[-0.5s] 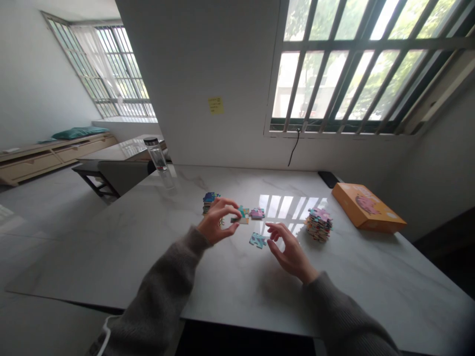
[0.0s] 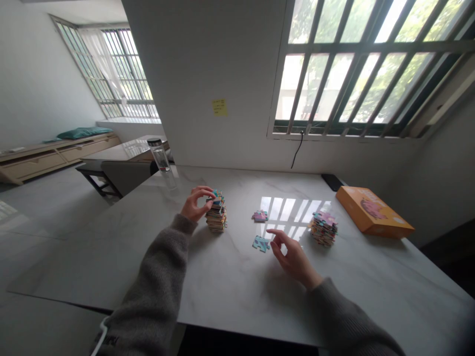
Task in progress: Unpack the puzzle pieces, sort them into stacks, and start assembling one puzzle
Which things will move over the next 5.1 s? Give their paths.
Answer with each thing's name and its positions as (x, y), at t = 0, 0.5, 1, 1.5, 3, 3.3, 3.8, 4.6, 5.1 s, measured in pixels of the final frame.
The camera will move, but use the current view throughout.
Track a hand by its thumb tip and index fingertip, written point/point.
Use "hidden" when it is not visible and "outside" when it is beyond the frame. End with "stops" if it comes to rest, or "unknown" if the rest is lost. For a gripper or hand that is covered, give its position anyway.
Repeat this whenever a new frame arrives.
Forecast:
white and teal puzzle piece: (215, 195) (215, 199) (216, 197) (216, 197) (216, 197) (216, 197) (216, 197) (216, 197) (191, 215)
blue puzzle piece: (261, 243) (261, 243) (262, 244) (266, 242) (230, 202) (195, 187) (214, 197) stops
left hand: (211, 201)/(214, 199) (211, 204)/(213, 199) (225, 217)/(228, 218) (262, 239)/(260, 238) (229, 211)/(230, 208) (195, 193)/(196, 190) (210, 200)/(213, 198) (202, 212)/(203, 203) (195, 219)/(193, 206)
right hand: (272, 243)/(266, 232) (271, 245)/(266, 233) (268, 252)/(267, 244) (270, 238)/(272, 230) (277, 233)/(274, 227) (278, 232)/(276, 227) (274, 234)/(271, 230) (277, 233)/(274, 228) (278, 235)/(276, 228)

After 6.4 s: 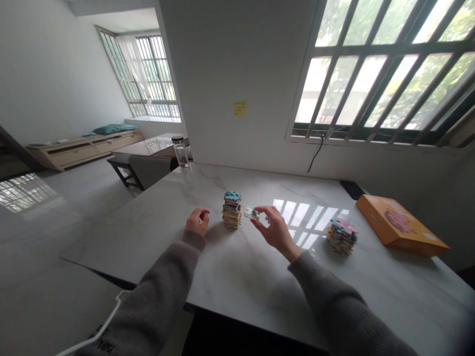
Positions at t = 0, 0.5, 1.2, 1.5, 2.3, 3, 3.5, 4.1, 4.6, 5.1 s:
white and teal puzzle piece: (251, 213) (231, 196) (232, 197) (231, 197) (231, 197) (231, 197) hidden hidden hidden hidden
purple puzzle piece: (275, 215) (275, 215) (275, 215) (275, 215) (273, 220) (270, 230) (237, 194) (232, 195) stops
teal puzzle piece: hidden hidden hidden hidden hidden (275, 220) (275, 220) (275, 220) (276, 226) (277, 231)
left hand: (208, 215)/(210, 214) (223, 215)/(221, 205) (230, 215)/(228, 203) (229, 215)/(224, 200) (257, 243)/(266, 238) (262, 237)/(262, 221) (259, 246)/(264, 241) (263, 242)/(269, 234) (273, 231)/(277, 223) (273, 237)/(275, 229)
right hand: (252, 218)/(253, 213) (231, 199)/(232, 195) (232, 209)/(233, 197) (235, 208)/(237, 187) (275, 227)/(274, 216) (277, 238)/(273, 231) (241, 199)/(240, 196) (280, 214)/(275, 210) (292, 226)/(286, 219) (286, 228)/(282, 222)

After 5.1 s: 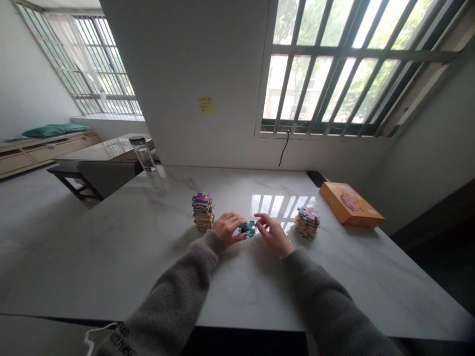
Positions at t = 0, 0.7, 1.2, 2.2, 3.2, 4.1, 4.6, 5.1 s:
teal puzzle piece: (248, 227) (251, 218) (257, 214) (307, 211) (307, 212) (307, 212) (307, 212) hidden
blue and pink puzzle piece: hidden (246, 233) (246, 233) (246, 233) (253, 243) (251, 242) (269, 227) (308, 213)
left hand: (246, 234)/(248, 226) (246, 228)/(249, 217) (245, 227)/(247, 214) (243, 238)/(245, 230) (250, 251)/(250, 241) (247, 247)/(249, 240) (250, 238)/(251, 216) (250, 239)/(257, 227)
right hand: (257, 223)/(254, 218) (256, 220)/(254, 211) (263, 222)/(261, 214) (308, 218)/(307, 213) (262, 245)/(259, 239) (257, 249)/(254, 241) (275, 235)/(271, 227) (311, 217)/(309, 212)

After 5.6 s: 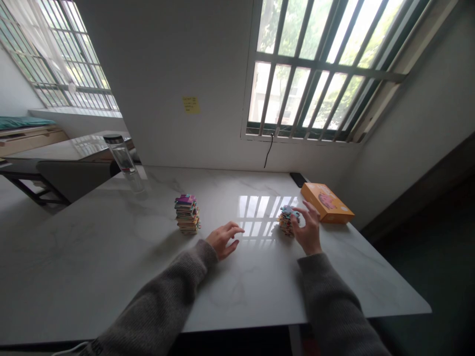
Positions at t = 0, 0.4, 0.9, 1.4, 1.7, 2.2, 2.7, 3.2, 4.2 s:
left hand: (236, 242)/(244, 234) (237, 244)/(242, 243) (237, 244)/(242, 244) (237, 245)/(241, 245) (238, 246)/(242, 245) (235, 248)/(242, 248) (172, 211)/(169, 198) (184, 216)/(185, 208) unknown
right hand: (295, 215)/(293, 211) (253, 242)/(244, 233) (249, 246)/(241, 242) (249, 246)/(240, 242) (250, 236)/(245, 237) (251, 238)/(245, 233) (216, 221)/(210, 206) (183, 220)/(175, 198) (188, 218)/(178, 197)

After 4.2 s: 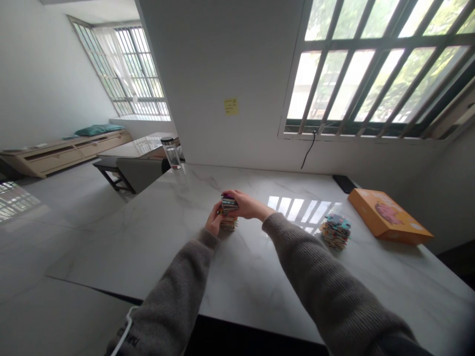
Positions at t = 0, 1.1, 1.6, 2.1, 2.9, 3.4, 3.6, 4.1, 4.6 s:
bunch of puzzle pieces with purple top: (229, 203) (238, 201) (265, 232) (266, 231) (267, 236) (271, 241) stops
right hand: (230, 215)/(222, 195) (238, 211)/(231, 194) (266, 244)/(258, 222) (264, 238)/(261, 224) (271, 246)/(265, 222) (275, 256)/(272, 223) (280, 239)/(273, 227) (281, 230)/(284, 239) (284, 230)/(285, 237)

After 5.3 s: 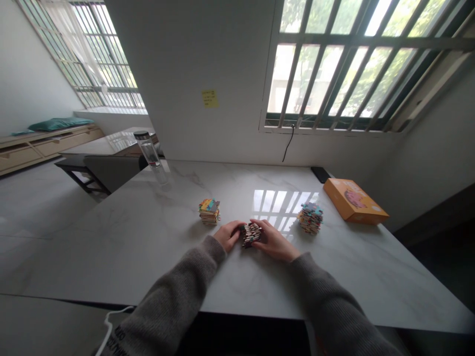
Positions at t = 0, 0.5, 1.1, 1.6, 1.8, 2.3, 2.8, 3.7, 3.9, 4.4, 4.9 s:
green and orange puzzle piece: hidden (241, 222) (208, 203) (208, 205) (208, 205) (208, 205) (208, 205) (168, 203) stops
stack of puzzle pieces: (209, 213) (209, 213) (209, 213) (209, 213) (209, 213) (209, 213) (209, 213) (170, 211) stops
left hand: (240, 234)/(247, 226) (235, 220)/(237, 216) (204, 196)/(208, 197) (209, 209)/(194, 193) (220, 238)/(225, 230) (235, 245)/(228, 229) (239, 231)/(237, 215) (204, 219)/(202, 209) (201, 219)/(198, 209) (251, 247)/(253, 218) (255, 243)/(256, 223)
right hand: (254, 243)/(250, 220) (255, 244)/(256, 229) (255, 243)/(253, 226) (255, 243)/(253, 227) (255, 243)/(253, 227) (255, 243)/(253, 227) (255, 243)/(254, 228) (254, 242)/(253, 227) (254, 242)/(253, 227) (252, 243)/(253, 221) (272, 226)/(274, 211)

